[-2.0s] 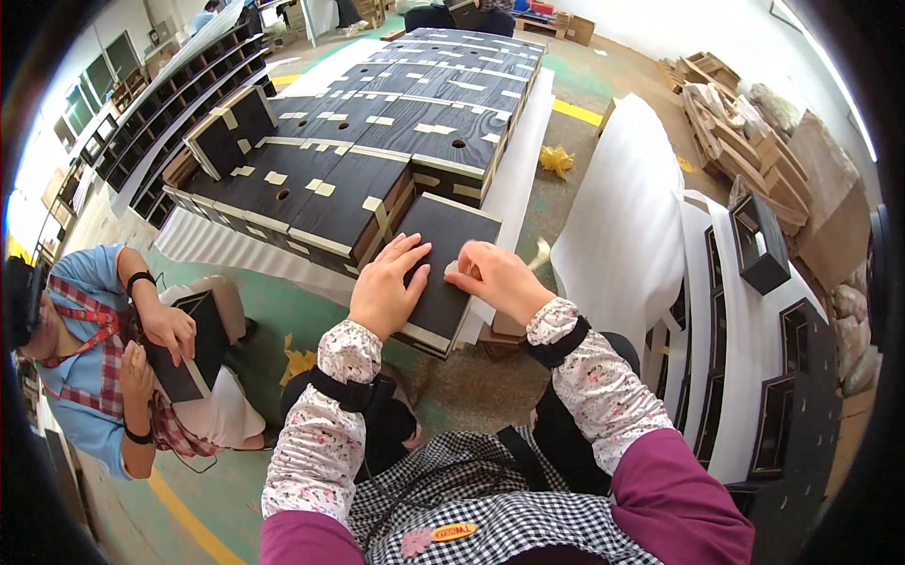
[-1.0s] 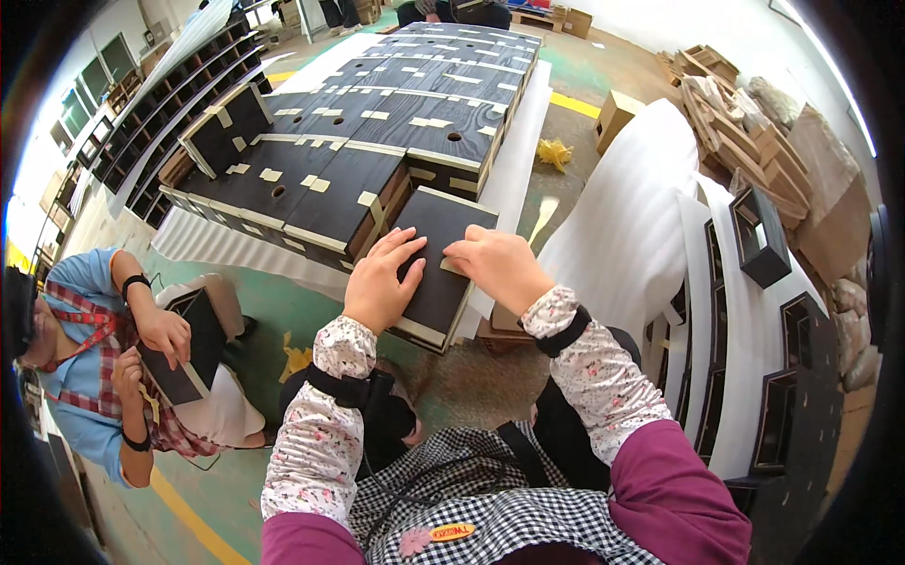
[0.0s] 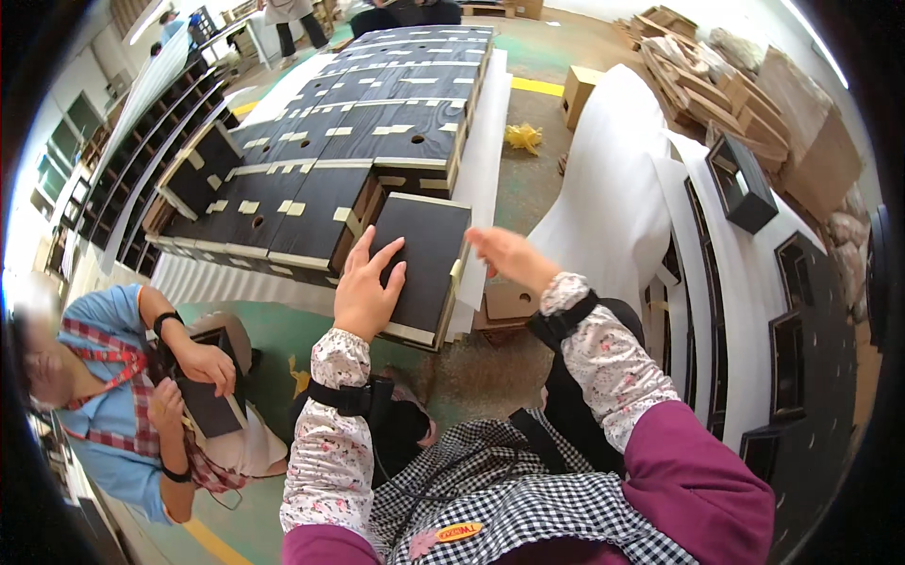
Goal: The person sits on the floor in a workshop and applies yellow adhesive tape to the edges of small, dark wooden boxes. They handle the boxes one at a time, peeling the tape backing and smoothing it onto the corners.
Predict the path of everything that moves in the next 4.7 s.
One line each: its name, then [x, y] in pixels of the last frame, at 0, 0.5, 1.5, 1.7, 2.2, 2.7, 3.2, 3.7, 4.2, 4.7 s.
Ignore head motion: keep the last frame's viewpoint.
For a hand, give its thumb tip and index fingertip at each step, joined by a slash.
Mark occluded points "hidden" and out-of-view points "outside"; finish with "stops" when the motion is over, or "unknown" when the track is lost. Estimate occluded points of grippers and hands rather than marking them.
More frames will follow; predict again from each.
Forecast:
small black wooden box: [421, 268] [415, 266] [409, 264] [415, 264] [411, 279] [377, 308] [397, 288] [408, 290] [402, 268] [416, 267]
brown wooden panel with a hole: hidden [455, 284] [439, 282] [447, 282] [437, 297] [404, 342] [436, 314] [459, 318] [512, 275] [528, 298]
bunch of yellow masking tape strips: [458, 264] [468, 284] [474, 295] [474, 296] [459, 327] [525, 242] [471, 262] [546, 168] [556, 179] [593, 272]
left hand: [400, 269]/[395, 243] [395, 257]/[360, 238] [383, 246]/[355, 261] [386, 246]/[357, 264] [370, 248]/[358, 279] [327, 288]/[330, 313] [349, 273]/[359, 288] [365, 265]/[372, 290] [352, 258]/[368, 272] [362, 256]/[383, 271]
right hand: [465, 236]/[475, 261] [480, 290]/[493, 299] [501, 301]/[511, 310] [495, 312]/[506, 314] [474, 352]/[484, 352] [522, 239]/[508, 243] [506, 254]/[500, 255] [555, 185]/[548, 196] [560, 209]/[541, 217] [587, 288]/[579, 293]

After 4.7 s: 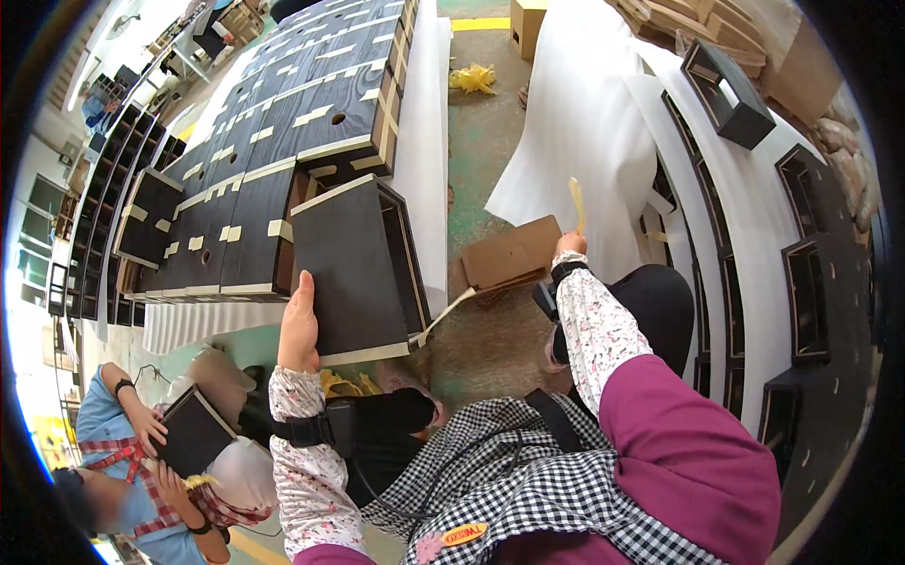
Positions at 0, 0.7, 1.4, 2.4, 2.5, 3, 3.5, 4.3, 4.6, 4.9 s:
small black wooden box: [358, 270] [353, 264] [355, 260] [409, 289] [386, 272] [366, 246] stops
brown wooden panel with a hole: [511, 253] [497, 297] stops
bunch of yellow masking tape strips: [577, 209] [508, 154] [429, 287] [552, 174] [543, 184] [468, 214] [458, 232] [339, 298] [372, 282] [413, 282]
left hand: [304, 270]/[335, 275] [300, 268]/[328, 270] [308, 255]/[337, 254] [391, 317]/[395, 302] [389, 313]/[389, 302] [389, 248]/[390, 239] [459, 291]/[442, 263] [314, 289]/[338, 278] [368, 284]/[374, 264] [407, 290]/[410, 282]
right hand: [574, 228]/[567, 234] [509, 171]/[506, 163] [463, 312]/[460, 306] [563, 157]/[506, 144] [553, 155]/[494, 163] [459, 218]/[435, 207] [453, 234]/[430, 201] [449, 274]/[424, 210] [492, 189]/[444, 186] [459, 252]/[414, 222]

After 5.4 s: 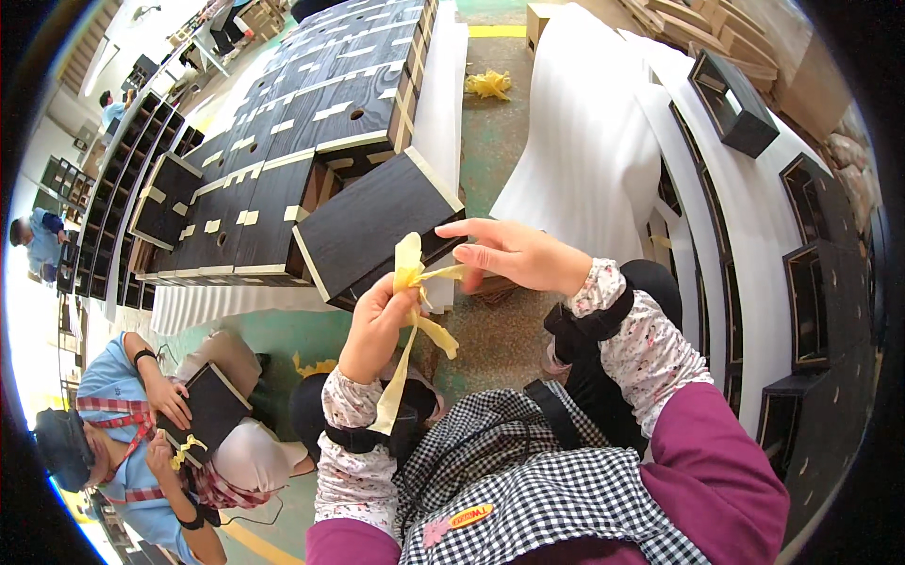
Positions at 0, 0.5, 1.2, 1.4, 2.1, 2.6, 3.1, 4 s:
bunch of yellow masking tape strips: [414, 284] [429, 263] [463, 287] [455, 290] [436, 275] [449, 289] [431, 290] [446, 284]
left hand: [408, 288]/[419, 287] [437, 314]/[443, 292] [446, 290]/[476, 296] [425, 278]/[463, 285] [419, 279]/[416, 258] [430, 285]/[420, 253] [403, 273]/[412, 274] [425, 278]/[422, 270]
right hand: [463, 251]/[447, 238] [433, 362]/[406, 351] [480, 214]/[452, 237] [504, 185]/[470, 202] [436, 301]/[430, 282] [445, 294]/[450, 301] [463, 246]/[457, 249] [443, 297]/[435, 286]

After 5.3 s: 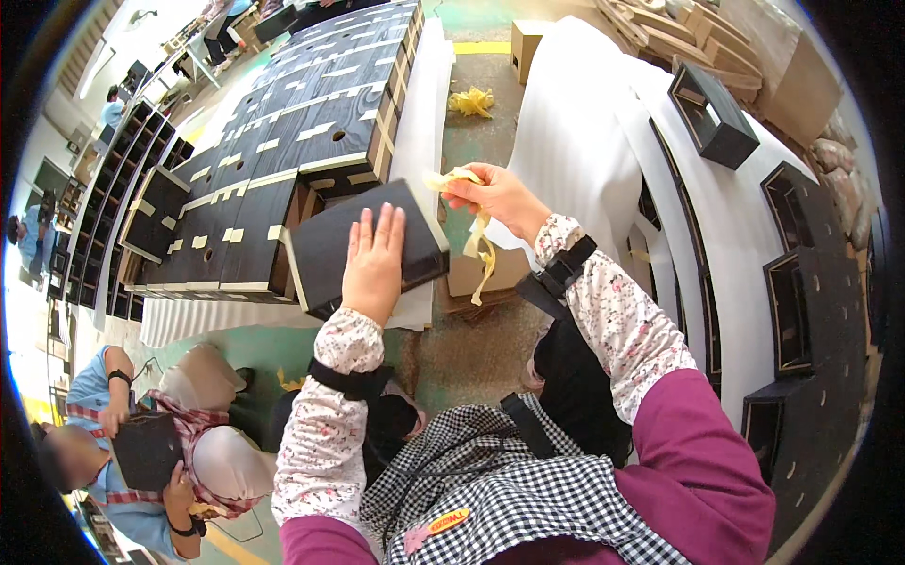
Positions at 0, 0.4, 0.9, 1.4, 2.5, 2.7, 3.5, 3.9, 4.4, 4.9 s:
bunch of yellow masking tape strips: [468, 201] [455, 204] [435, 201] [439, 237] [437, 246] [444, 250] [513, 441] [420, 212] [455, 242] [436, 242]
left hand: [385, 256]/[399, 213] [340, 274]/[381, 236] [356, 275]/[377, 234] [365, 271]/[376, 234] [355, 263]/[372, 229] unknown
right hand: [450, 183]/[446, 185] [431, 190]/[434, 194] [436, 205]/[432, 200] [451, 241]/[449, 239] [446, 249]/[433, 237] [446, 253]/[437, 241] [515, 424]/[497, 416] [429, 233]/[425, 218] [441, 242]/[455, 236] [431, 223]/[422, 216]

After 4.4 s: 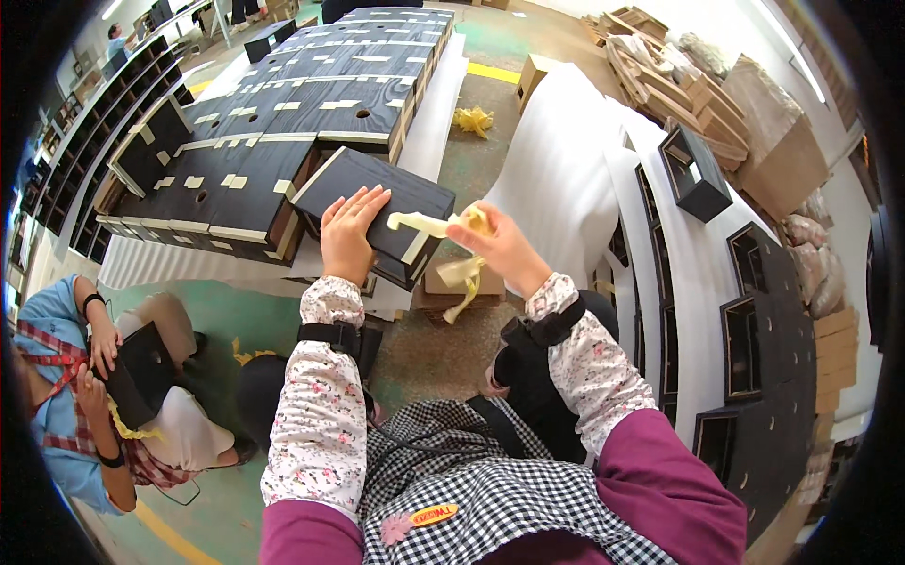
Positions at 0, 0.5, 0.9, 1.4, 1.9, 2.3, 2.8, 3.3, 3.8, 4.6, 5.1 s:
bunch of yellow masking tape strips: [461, 232] [439, 231] [439, 229] [454, 217] [447, 225] [407, 223] [427, 334] [402, 332] [450, 231] [396, 242] [400, 239]
left hand: [366, 224]/[388, 193] [356, 254]/[372, 204] [410, 252]/[404, 234] [404, 248]/[402, 232] [403, 254]/[397, 232] [396, 271]/[389, 211] [400, 265]/[390, 207] [403, 263]/[391, 205] [403, 262]/[391, 245] [398, 272]/[390, 223] [401, 270]/[391, 221]
right hand: [451, 228]/[459, 228] [439, 212]/[429, 205] [429, 228]/[430, 217] [446, 220]/[445, 220] [440, 229]/[439, 226] [410, 243]/[409, 232] [431, 327]/[422, 310] [407, 328]/[401, 313] [448, 220]/[441, 228] [403, 261]/[398, 247] [407, 262]/[402, 247]

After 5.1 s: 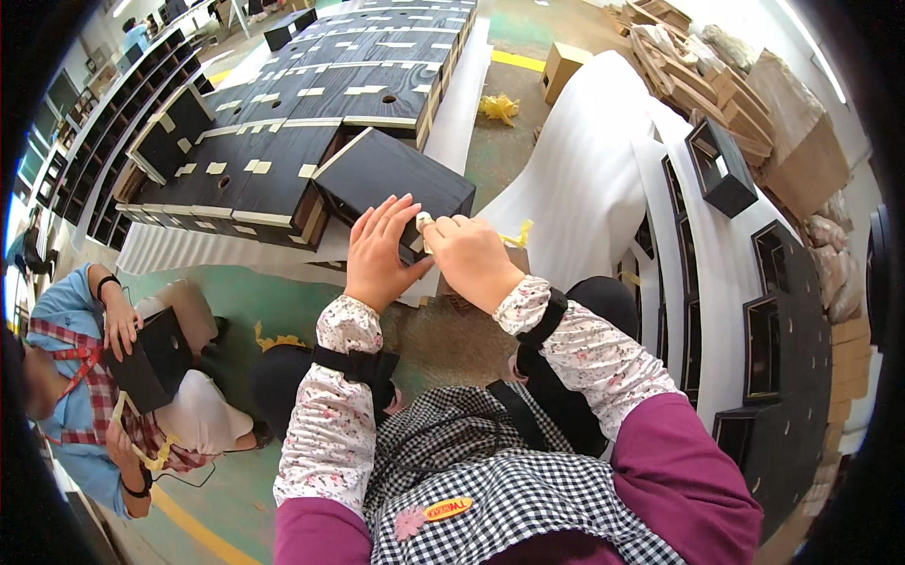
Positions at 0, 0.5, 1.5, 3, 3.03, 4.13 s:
small black wooden box: [394, 189] [393, 189] [392, 190] [394, 198] [392, 198] [371, 222]
bunch of yellow masking tape strips: [427, 225] [429, 220] [426, 241] [488, 217] [487, 217] [452, 264]
left hand: [427, 256]/[418, 207] [428, 252]/[418, 203] [424, 249]/[415, 203] [409, 244]/[384, 204] [404, 246]/[373, 203] [374, 263]/[361, 202]
right hand: [434, 248]/[430, 233] [437, 238]/[433, 216] [430, 260]/[428, 246] [468, 200]/[477, 202] [467, 204]/[476, 204] [413, 249]/[414, 255]

